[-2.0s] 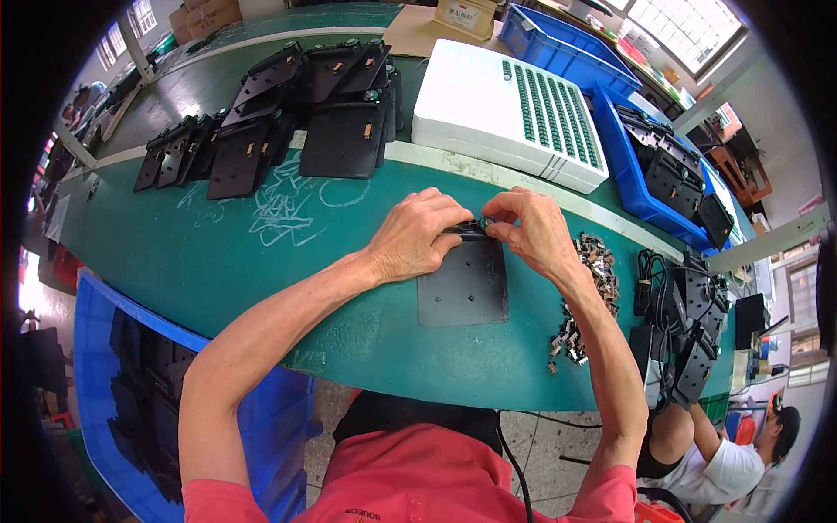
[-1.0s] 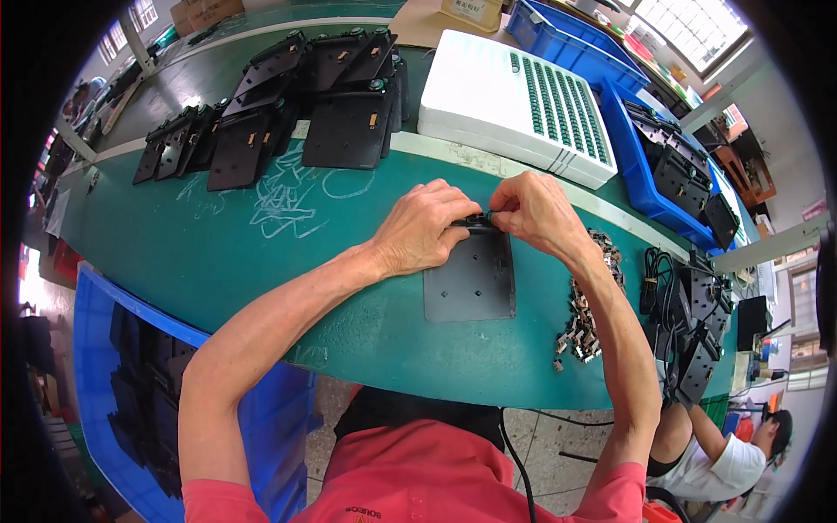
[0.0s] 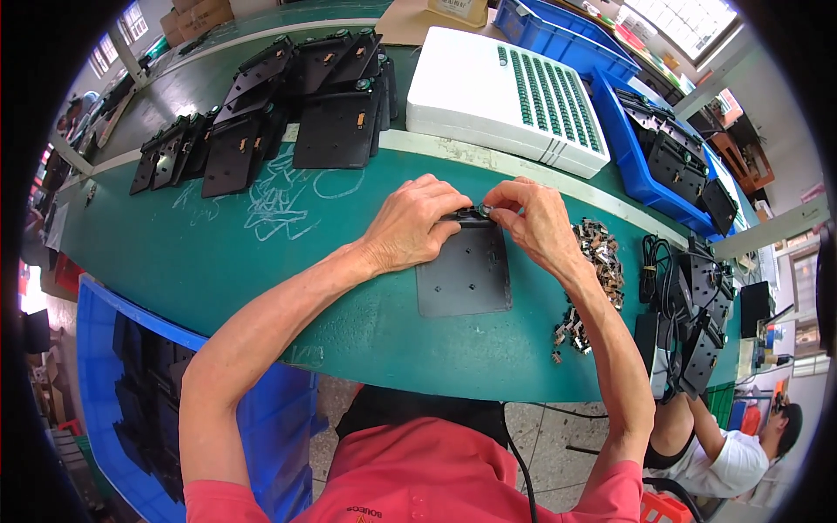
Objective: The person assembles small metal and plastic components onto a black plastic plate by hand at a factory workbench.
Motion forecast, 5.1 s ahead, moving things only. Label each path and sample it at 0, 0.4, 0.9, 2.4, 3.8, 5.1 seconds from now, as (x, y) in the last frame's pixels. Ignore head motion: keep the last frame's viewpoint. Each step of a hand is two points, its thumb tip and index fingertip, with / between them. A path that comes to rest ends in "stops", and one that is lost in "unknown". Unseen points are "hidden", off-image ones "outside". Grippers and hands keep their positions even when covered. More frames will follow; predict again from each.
small metal and brown slide switch: hidden hidden (557, 236) (499, 255) (529, 271) (504, 258)
right hand: (495, 213)/(492, 202) (504, 216)/(498, 198) (567, 243)/(559, 227) (507, 269)/(501, 245) (526, 282)/(530, 268) (510, 267)/(509, 251)

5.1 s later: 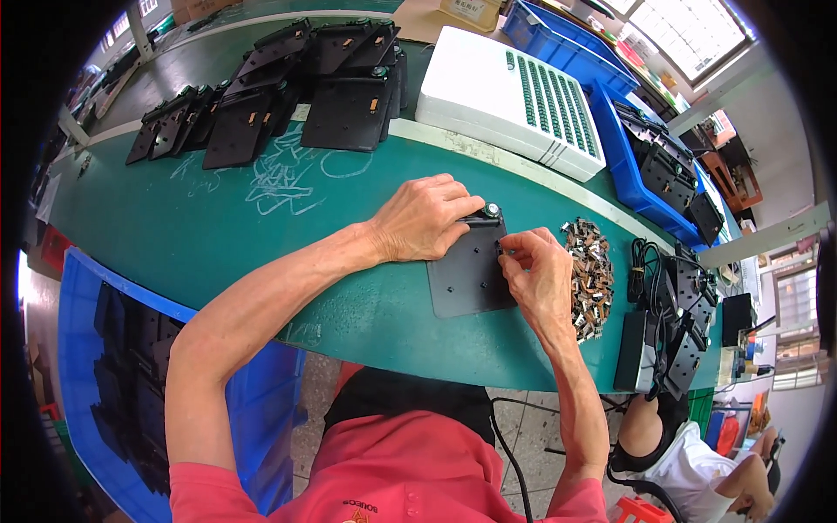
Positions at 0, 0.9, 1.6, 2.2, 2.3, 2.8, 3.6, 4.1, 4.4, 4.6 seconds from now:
black plastic plate: (468, 263) (470, 264) (467, 256) (463, 254) (464, 252) (595, 308) (686, 387) hidden hidden hidden
small round green component: (492, 209) (494, 208) (490, 201) (484, 196) (487, 194) (631, 249) (702, 382) hidden hidden hidden
small metal and brown slide switch: (501, 250) (503, 250) (500, 245) (496, 238) (497, 237) (629, 299) (694, 397) hidden hidden hidden
left hand: (460, 227)/(478, 206) (459, 227)/(483, 200) (458, 219)/(477, 189) (454, 214)/(473, 182) (456, 215)/(474, 182) (432, 182)/(449, 148) (417, 184)/(434, 156) (453, 195)/(465, 169) (433, 205)/(433, 180) (457, 185)/(463, 157)
right hand: (506, 259)/(506, 243) (506, 262)/(508, 245) (511, 261)/(517, 242) (508, 271)/(510, 247) (512, 270)/(510, 247) (640, 335)/(634, 305) (690, 407)/(693, 402) (668, 377)/(670, 371) unknown

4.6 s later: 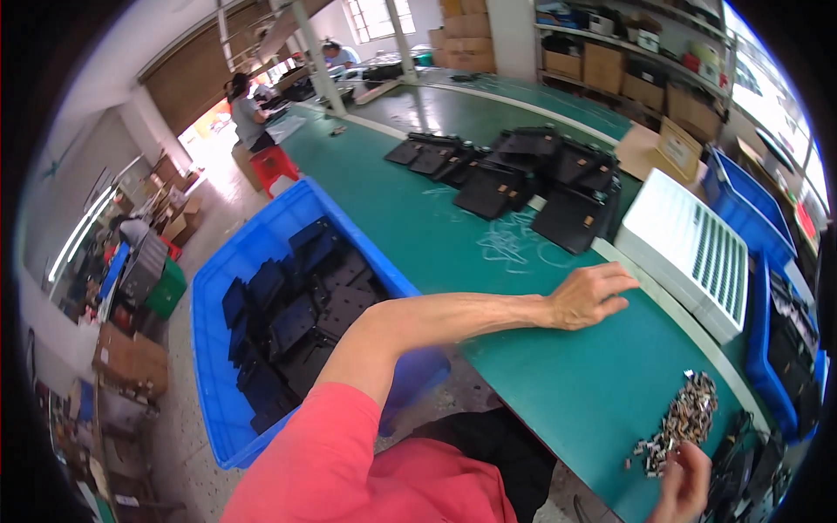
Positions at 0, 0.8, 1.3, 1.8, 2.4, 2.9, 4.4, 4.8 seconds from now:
black plastic plate: hidden (329, 248) (331, 260) (323, 286) (419, 228) (569, 377) (606, 363) (604, 362)
left hand: (628, 303)/(640, 282) (328, 253)/(313, 246) (319, 265)/(310, 256) (292, 288)/(295, 274) (377, 184)/(394, 161) (593, 352)/(631, 362) (602, 346)/(629, 323) (599, 348)/(622, 330)
right hand: (676, 478)/(688, 463) (620, 400)/(617, 390) (623, 400)/(620, 390) (619, 407)/(615, 400) (604, 407)/(605, 395) (598, 399)/(611, 370) (713, 244)/(712, 238) (704, 225)/(701, 219)

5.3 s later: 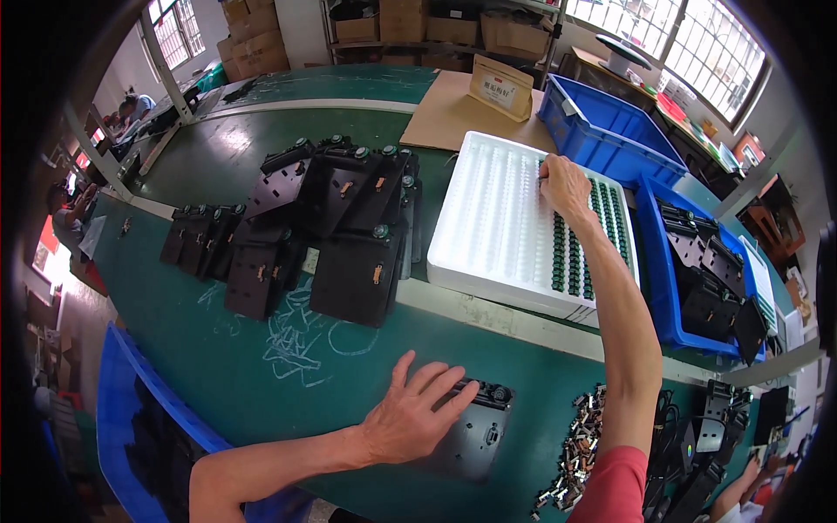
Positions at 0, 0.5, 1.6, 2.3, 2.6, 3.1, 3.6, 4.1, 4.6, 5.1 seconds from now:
small round green component: (541, 178) (540, 158) (514, 392) (522, 391) (515, 382) (510, 383) stops
left hand: (449, 417)/(471, 388) (447, 418)/(471, 385) (453, 392)/(473, 368) (452, 396)/(474, 372) (456, 406)/(478, 383) stops
right hand: (548, 177)/(546, 175) (541, 162)/(543, 157) (513, 404)/(518, 380) (504, 402)/(521, 384) (496, 392)/(520, 375) (494, 394)/(517, 377) (505, 398)/(517, 380) (505, 395)/(516, 381) stops

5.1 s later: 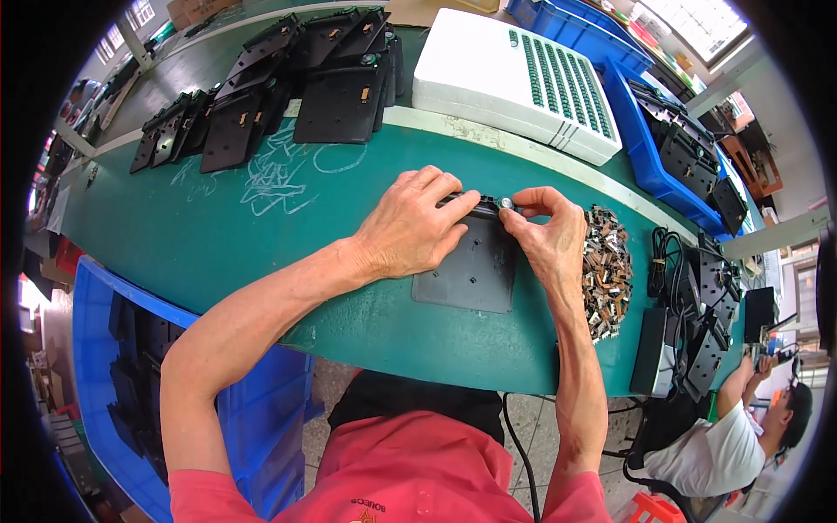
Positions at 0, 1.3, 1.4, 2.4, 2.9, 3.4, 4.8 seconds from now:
small metal and brown slide switch: hidden hidden hidden hidden (563, 234) (552, 239) (514, 254)
right hand: (506, 211)/(515, 204) (510, 206)/(507, 195) (511, 206)/(508, 194) (573, 243)/(576, 228) (570, 228)/(569, 220) (557, 246)/(559, 235) (516, 264)/(519, 254)

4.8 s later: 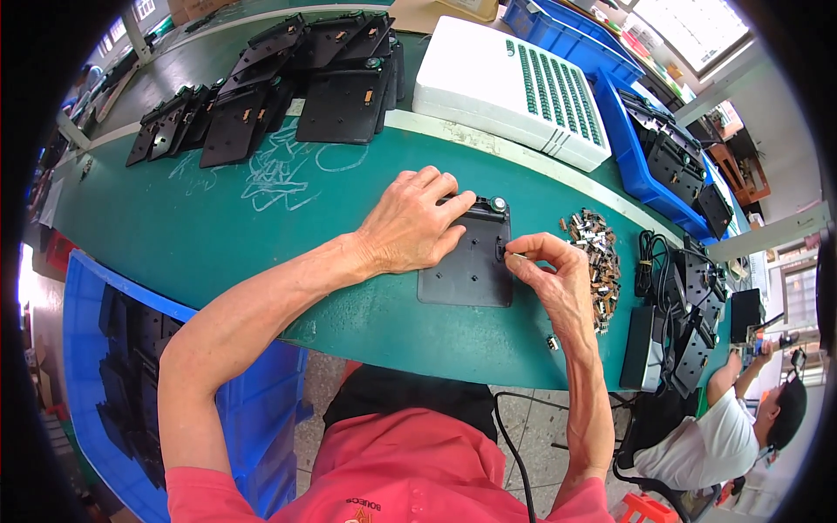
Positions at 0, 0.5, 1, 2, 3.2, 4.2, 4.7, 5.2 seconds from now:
small metal and brown slide switch: (507, 254) (513, 255) (525, 266) (533, 261) (533, 277) (501, 253) stops
right hand: (510, 264)/(512, 254) (517, 265)/(519, 259) (535, 264)/(537, 258) (543, 257)/(531, 249) (533, 285)/(538, 276) (518, 251)/(506, 249) (519, 252)/(504, 249) (511, 265)/(503, 249)

